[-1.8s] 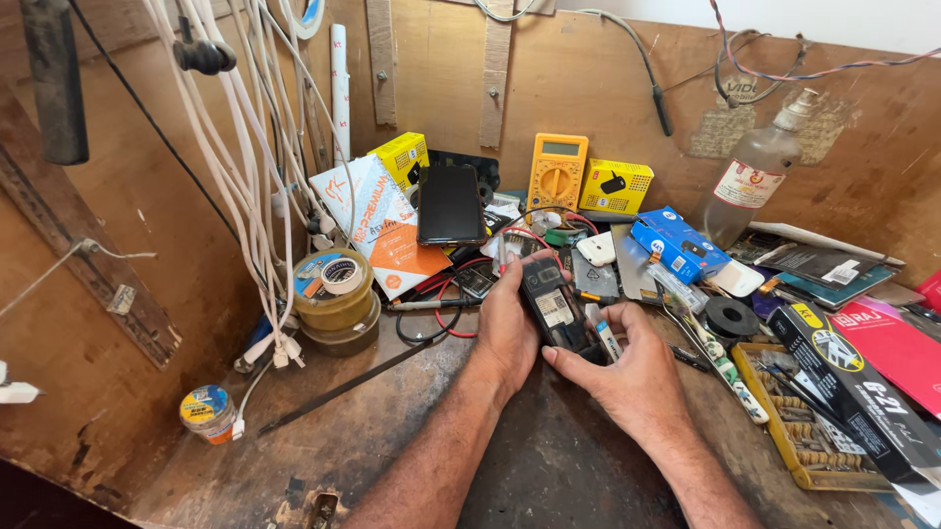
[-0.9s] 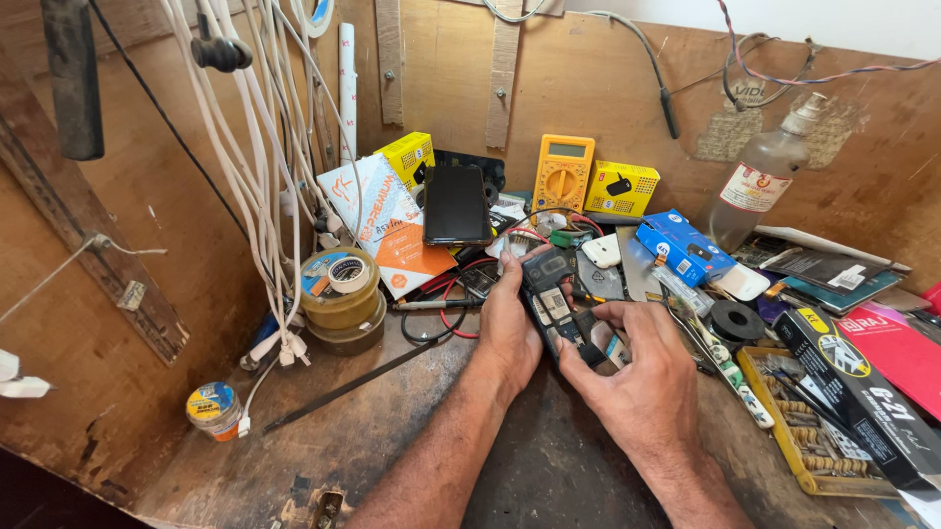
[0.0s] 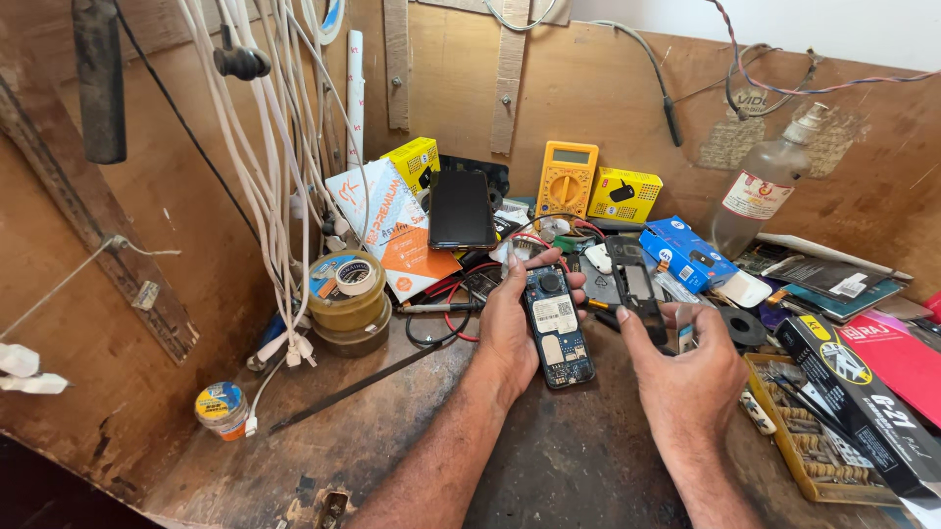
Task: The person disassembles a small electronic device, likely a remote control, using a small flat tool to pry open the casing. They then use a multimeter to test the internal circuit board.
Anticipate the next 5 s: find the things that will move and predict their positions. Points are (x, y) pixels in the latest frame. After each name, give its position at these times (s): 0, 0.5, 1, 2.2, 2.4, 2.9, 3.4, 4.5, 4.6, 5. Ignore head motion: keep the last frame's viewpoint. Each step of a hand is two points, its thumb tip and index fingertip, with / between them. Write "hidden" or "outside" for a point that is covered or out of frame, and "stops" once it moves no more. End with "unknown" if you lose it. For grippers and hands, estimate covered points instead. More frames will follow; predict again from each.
blue phone circuit board with screen: (557, 328) (558, 328) (559, 329) (569, 313) (561, 308) stops
phone front casing with keypad: (560, 336) (560, 335) (561, 336) (570, 319) (562, 314) stops
flat pry tool with blue band: (685, 335) (694, 313) (699, 317) (636, 317) (626, 330) (622, 345) (619, 347) (604, 344) stops
small metal shield plate with label: (554, 314) (555, 314) (558, 317) (569, 300) (556, 297) stops
left hand: (509, 258)/(559, 252) (510, 259)/(559, 254) (517, 258)/(567, 249) (560, 285)/(575, 277) (518, 273)/(559, 272) (512, 267)/(549, 265) (519, 267)/(555, 268) (521, 265)/(562, 263) (521, 265)/(560, 262) (517, 269)/(555, 269)
right hand: (626, 316)/(669, 320) (643, 308)/(690, 316) (650, 320)/(699, 306) (642, 317)/(634, 323) (623, 324)/(629, 320) (604, 338)/(616, 326) (600, 337)/(612, 325) (604, 338)/(609, 330) (603, 336)/(608, 330) (603, 335)/(601, 334)

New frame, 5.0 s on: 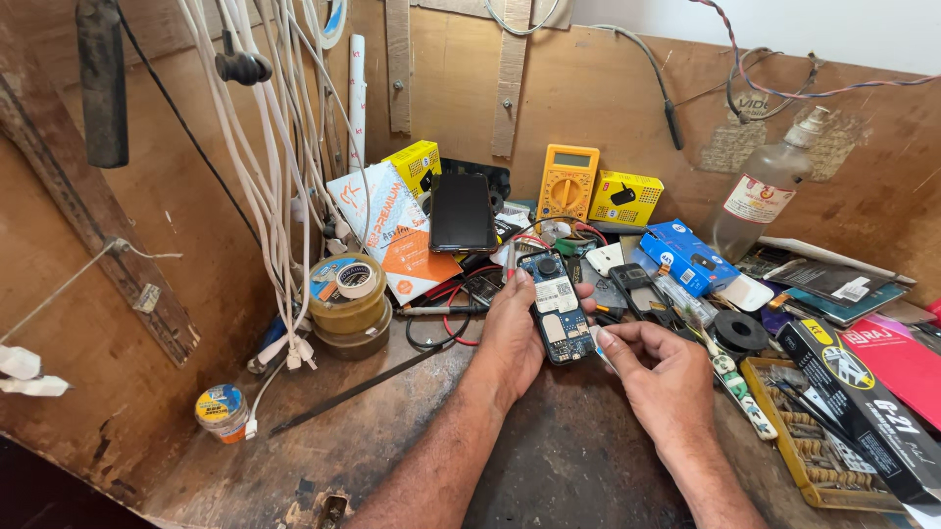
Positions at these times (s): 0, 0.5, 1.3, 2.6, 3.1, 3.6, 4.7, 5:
blue phone circuit board with screen: (557, 307) (555, 307) (554, 307) (563, 304) (577, 296) (589, 301) (611, 293) (648, 303)
phone front casing with keypad: (559, 313) (556, 313) (556, 313) (554, 312) (570, 311) (574, 310) (578, 311) (567, 309)
flat pry tool with blue band: (604, 350) (605, 354) (603, 351) (642, 350) (666, 350) (665, 344) (669, 344) (667, 404)
small metal shield plate with label: (556, 295) (553, 295) (552, 293) (562, 292) (577, 292) hidden hidden hidden
left hand: (519, 270)/(556, 270) (516, 270)/(562, 274) (512, 270)/(555, 268) (534, 270)/(558, 268) (551, 266)/(559, 263) (576, 285)/(562, 257) (583, 290)/(570, 261) (553, 272)/(578, 270)
right hand: (604, 337)/(603, 336) (603, 334)/(599, 336) (606, 336)/(614, 339) (576, 349)/(598, 328) (604, 322)/(632, 323) (616, 317)/(619, 323) (621, 325)/(620, 299) (675, 305)/(652, 317)

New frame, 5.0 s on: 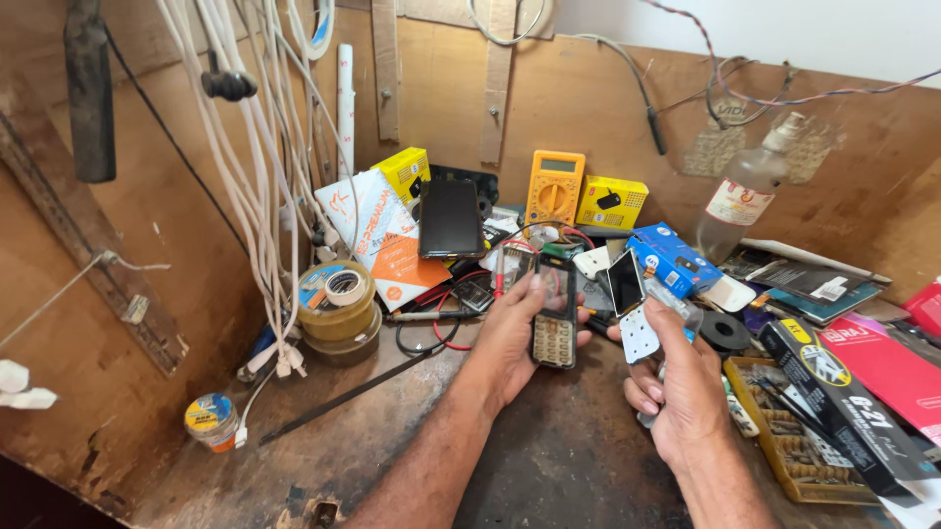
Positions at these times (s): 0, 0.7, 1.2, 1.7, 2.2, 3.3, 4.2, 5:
blue phone circuit board with screen: (632, 306) (680, 310) (703, 314) (694, 311) (575, 318) (581, 323) (571, 322) (567, 320)
phone front casing with keypad: (554, 313) (571, 318) (634, 301) (631, 292) stops
flat pry tool with blue band: (651, 404) (679, 389) (690, 389) (687, 388) (628, 353) (659, 343) (609, 346) (605, 352)
left hand: (540, 277)/(564, 274) (553, 286)/(564, 270) (623, 253)/(594, 237) (613, 264)/(607, 241) (556, 286)/(570, 274) (553, 285)/(571, 286) (552, 286)/(566, 297) (554, 290)/(566, 301)
right hand: (658, 307)/(637, 319) (722, 311)/(679, 317) (747, 319)/(700, 320) (739, 318)/(691, 320) (576, 337)/(620, 301) (636, 309)/(625, 330) (586, 335)/(594, 317) (584, 336)/(586, 315)

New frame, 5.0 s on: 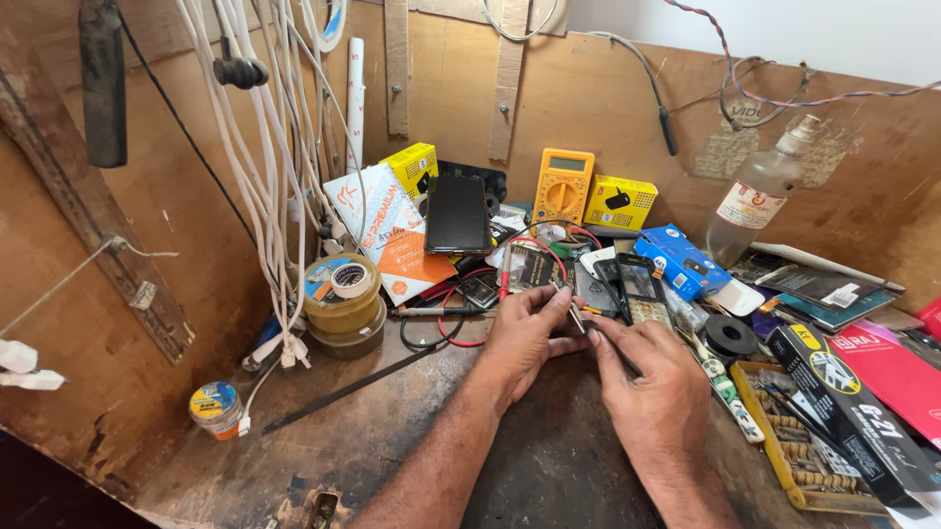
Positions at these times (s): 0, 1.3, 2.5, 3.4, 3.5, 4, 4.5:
blue phone circuit board with screen: (578, 319) (587, 318) (586, 345) (576, 343) (577, 343) (581, 351) (582, 375)
flat pry tool with blue band: (617, 353) (633, 349) hidden (704, 365) (699, 356) (700, 375) (727, 383)
small metal shield plate with label: hidden hidden (621, 313) (661, 332) hidden hidden hidden
left hand: (565, 289)/(577, 300) (572, 292)/(584, 301) (567, 297)/(588, 294) (552, 292)/(576, 291) (558, 300)/(575, 292) (563, 302)/(573, 301) (561, 344)/(552, 333)
right hand: (596, 336)/(599, 314) (604, 333)/(613, 319) (625, 328)/(643, 335) (677, 322)/(691, 340) (668, 329)/(694, 334) (656, 339)/(681, 337) (661, 337)/(675, 334)

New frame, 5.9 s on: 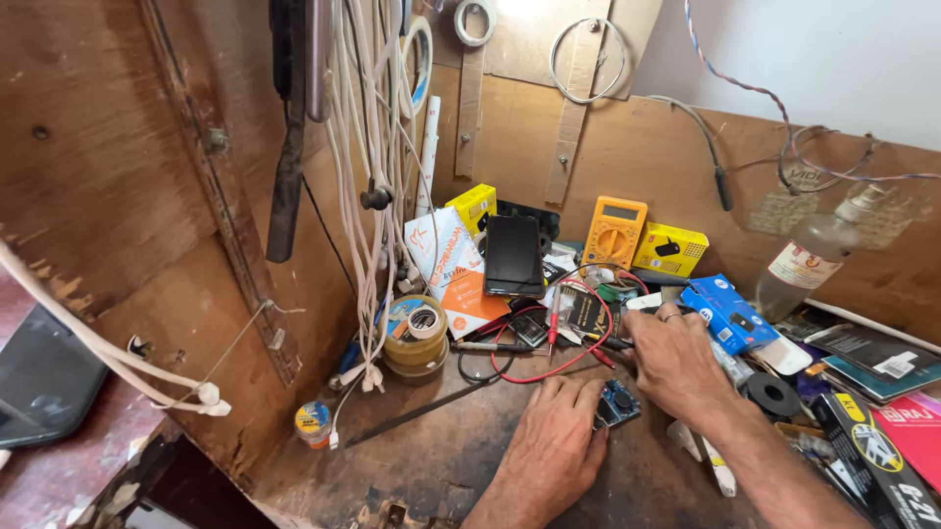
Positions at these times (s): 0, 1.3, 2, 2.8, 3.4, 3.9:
blue phone circuit board with screen: (615, 406) (591, 436) (591, 436) (632, 417) (644, 393) (633, 396)
black and orange screwdriver: (617, 353) (657, 374) (505, 373) (644, 365) (612, 311) (663, 388)
small white tape roll: (423, 320) (480, 346) hidden hidden hidden (598, 316)
left hand: (601, 436)/(599, 384) (499, 365)/(482, 337) (464, 354)/(480, 367) (611, 439)/(621, 385) (612, 423)/(618, 380) (609, 403)/(617, 367)
right hand: (627, 350)/(632, 338) (645, 412)/(646, 376) (474, 397)/(484, 355) (618, 366)/(621, 366) (598, 327)/(616, 300) (640, 370)/(659, 369)

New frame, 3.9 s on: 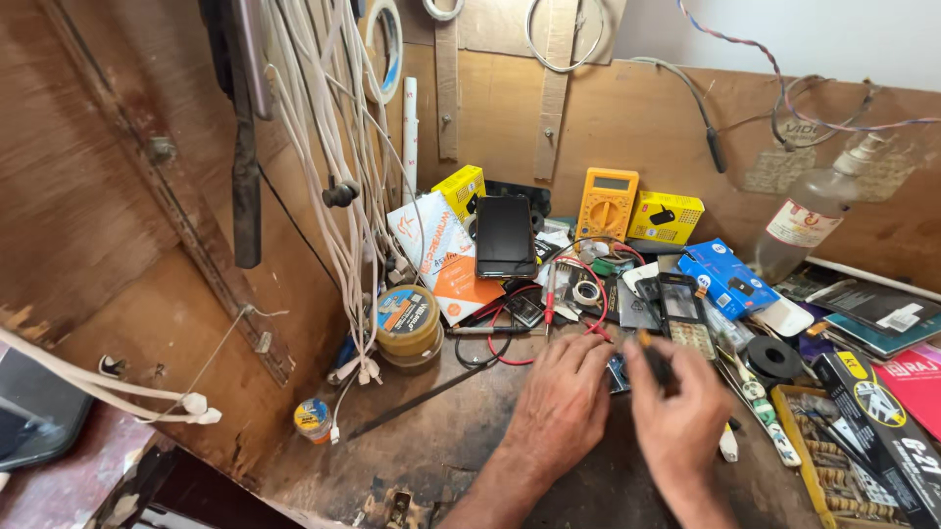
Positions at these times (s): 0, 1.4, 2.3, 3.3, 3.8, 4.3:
blue phone circuit board with screen: (617, 375) hidden (582, 385) stops
black and orange screwdriver: (656, 361) (583, 338) (732, 315) (603, 375) (616, 394) (628, 387)
amber flux jar: (409, 329) (550, 346) (543, 335) (557, 344) stops
round jar lid with blue label: (404, 310) (556, 341) (698, 335) stops
left hand: (603, 380)/(609, 344) (555, 370)/(527, 288) (558, 363)/(534, 293) (529, 367)/(565, 313) (536, 372)/(569, 321) (536, 370)/(570, 321)
right hand: (632, 345)/(651, 342) (539, 372)/(578, 307) (665, 325)/(739, 300) (594, 383)/(586, 362) (590, 396)/(589, 379) (601, 385)/(599, 364)

